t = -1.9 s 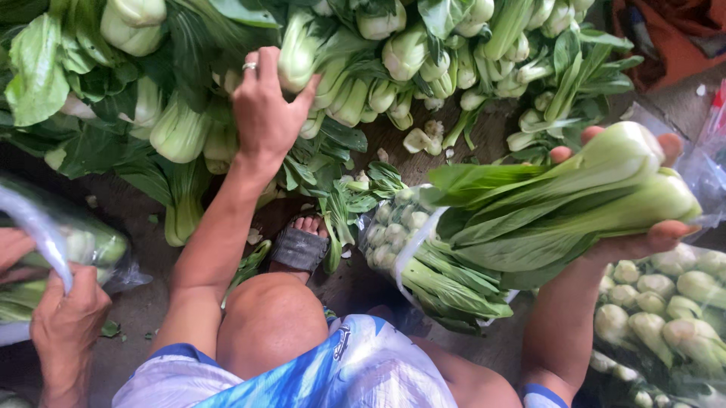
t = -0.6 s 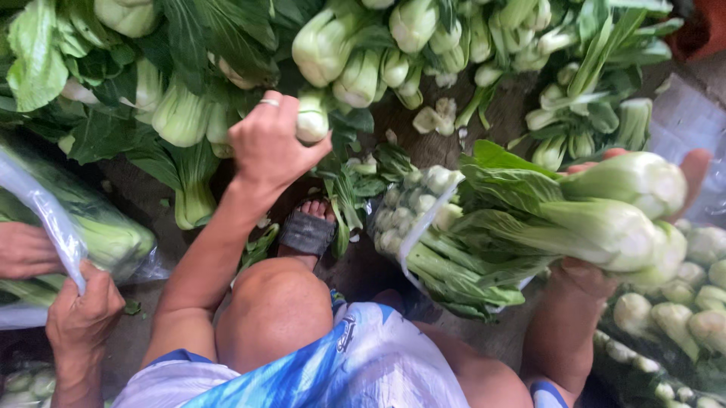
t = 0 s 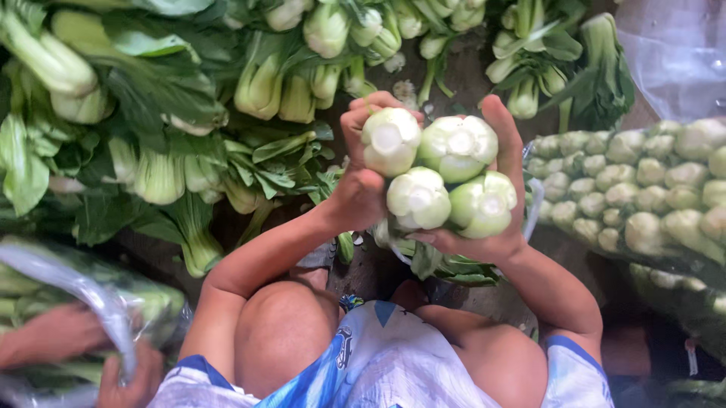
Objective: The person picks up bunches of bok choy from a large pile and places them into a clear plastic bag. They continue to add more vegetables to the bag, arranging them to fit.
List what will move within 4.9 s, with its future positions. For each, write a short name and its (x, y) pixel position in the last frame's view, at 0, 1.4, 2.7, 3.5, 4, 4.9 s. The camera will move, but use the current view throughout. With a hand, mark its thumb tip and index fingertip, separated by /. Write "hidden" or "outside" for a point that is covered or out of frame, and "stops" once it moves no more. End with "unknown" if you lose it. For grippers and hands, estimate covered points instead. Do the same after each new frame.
clear plastic bag with rolled rim: (459, 244) (482, 239) (434, 258) (454, 235) (458, 226) (466, 221)
bunch of four large bok choy: (440, 172) (520, 271) (529, 235) (485, 222) (489, 199) (489, 199)
left hand: (376, 180)/(383, 114) (489, 316)/(521, 213) (491, 267)/(528, 195) (481, 249)/(477, 194) (500, 298)/(521, 252) (417, 222)/(392, 207)
right hand: (423, 229)/(500, 106) (526, 269)/(525, 252) (489, 232)/(487, 217) (515, 203)/(526, 212) (509, 281)/(509, 263) (511, 282)/(521, 287)

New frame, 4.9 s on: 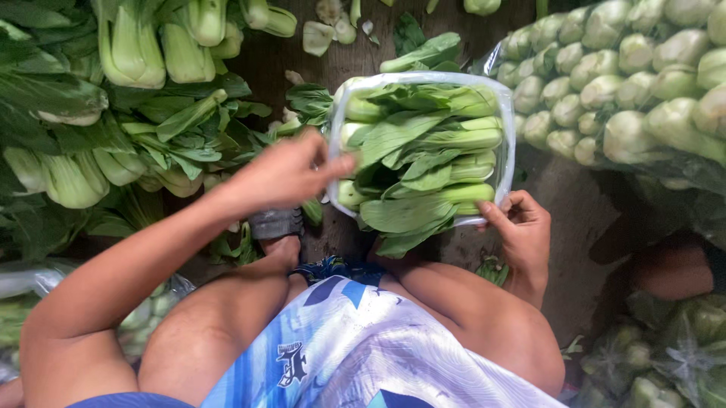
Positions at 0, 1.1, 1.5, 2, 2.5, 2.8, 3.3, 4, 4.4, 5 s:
clear plastic bag with rolled rim: (420, 150) (419, 155) (402, 146) (321, 151) (187, 136) stops
bunch of small bok choy: hidden hidden hidden hidden (309, 76) (262, 94) (229, 96) (246, 87) (221, 82) (120, 57)
left hand: (354, 163)/(326, 151) (354, 206)/(354, 199) (353, 104)/(343, 93) (376, 38)/(385, 17) (289, 45)/(286, 52) (266, 73)/(234, 42) (211, 88)/outside (188, 87)/(238, 28) (199, 104)/(236, 50) (191, 112)/outside
right hand: (486, 206)/(498, 210) (498, 220)/(510, 215) (493, 216)/(531, 181) (406, 179)/(408, 102) outside outside outside outside outside outside

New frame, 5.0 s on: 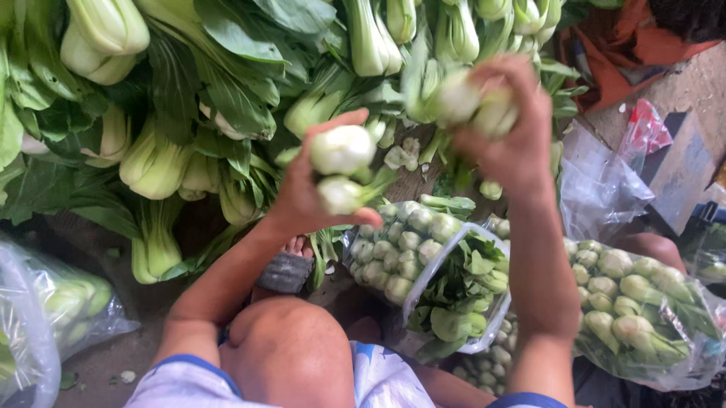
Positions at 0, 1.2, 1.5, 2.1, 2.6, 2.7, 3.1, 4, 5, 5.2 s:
bunch of small bok choy: (344, 170) (335, 182) (384, 199) (372, 212) (364, 227) (364, 230) (332, 224) (327, 237) (446, 256) (532, 301)
pair of small bok choy: (476, 104) (494, 225) (406, 206) (509, 210) (382, 211) (388, 207) (380, 248) (695, 215) hidden hidden
left hand: (374, 228)/(352, 131) (343, 200)/(302, 110) (369, 251)/(339, 134) (336, 216)/(341, 129) (325, 235)/(343, 169) (311, 213)/(337, 173) (309, 184)/(316, 178) (300, 206)/(314, 172) (412, 268)/(449, 222) (429, 280)/(461, 228)
right hand: (441, 127)/(467, 76) (455, 256)/(499, 155) (382, 245)/(429, 151) (465, 236)/(507, 157) (363, 237)/(392, 172) (368, 233)/(400, 170) (376, 265)/(378, 214) (674, 191)/(702, 200) (399, 289)/(455, 236) (492, 334)/(535, 265)

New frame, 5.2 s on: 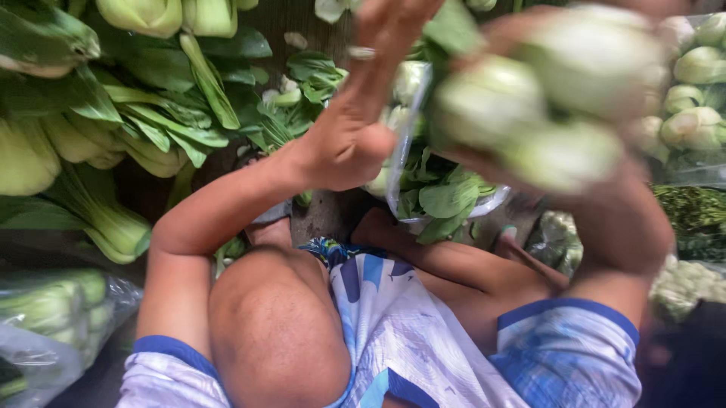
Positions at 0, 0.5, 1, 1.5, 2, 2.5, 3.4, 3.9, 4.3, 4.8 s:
clear plastic bag with rolled rim: (437, 164) (431, 132) (425, 131) (420, 122) (434, 148) stops
bunch of small bok choy: (539, 102) (427, 190) (426, 187) (442, 186) (466, 183) stops
bunch of three bok choy: hidden hidden hidden hidden outside outside (207, 116) (384, 33) (378, 20) (370, 53)
left hand: (369, 130)/(405, 25) (396, 200)/(393, 199) (407, 214)/(406, 210) (418, 203)/(427, 194) (277, 37)/(245, 4) (236, 19)/outside (214, 157)/(127, 7) (356, 151)/(384, 62) (347, 155)/(373, 73) (344, 161)/(361, 89)
right hand: (485, 173)/(539, 35) (438, 231)/(413, 155) (429, 228)/(419, 146) (417, 202)/(406, 169) (405, 55)/(352, 7) (363, 28)/outside outside (459, 27)/outside (395, 52)/outside (389, 67)/outside

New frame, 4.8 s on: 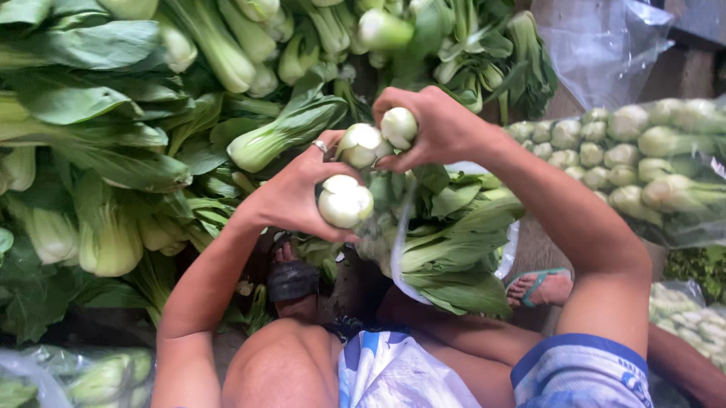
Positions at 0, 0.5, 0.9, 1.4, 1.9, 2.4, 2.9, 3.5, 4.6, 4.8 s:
clear plastic bag with rolled rim: (442, 236) (442, 236) (442, 236) (442, 236) (442, 236) (434, 247) (438, 241) (438, 241) (434, 262) (436, 249)
bunch of three bok choy: (363, 164) (278, 184) (335, 150) (329, 146) (489, 143) (451, 201) (445, 241) (440, 241) (413, 256) (413, 256)
left hand: (351, 243)/(361, 188) (252, 232)/(290, 187) (323, 212)/(336, 161) (363, 200)/(285, 90) (386, 167)/(401, 85) (430, 175)/(423, 171) (436, 193)/(431, 189) (443, 179)/(431, 171) (421, 183)/(413, 181) (424, 185)/(417, 178)
right hand: (383, 170)/(380, 125) (549, 28)/outside (345, 142)/(332, 97) (354, 136)/(348, 85) (458, 229)/(465, 110) (445, 236)/(464, 173) (432, 279)/(444, 206) (439, 264)/(435, 206) (453, 207)/(442, 192) (494, 182)/(487, 170)

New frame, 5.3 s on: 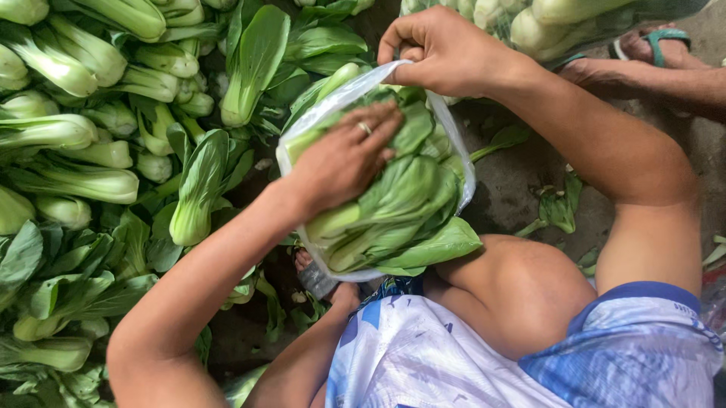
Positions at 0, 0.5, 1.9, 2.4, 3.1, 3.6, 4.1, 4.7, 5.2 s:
clear plastic bag with rolled rim: (374, 176) (377, 144) (377, 133) stops
pair of long bok choy: hidden hidden (239, 71) outside outside outside outside outside outside
single small bok choy: hidden hidden hidden hidden outside (161, 10) (86, 21) outside (174, 25)
left hand: (395, 157)/(400, 112) (439, 260)/(480, 212) unknown
right hand: (388, 80)/(389, 71) (474, 144)/(466, 122) (263, 66)/(218, 55) outside outside outside outside outside outside

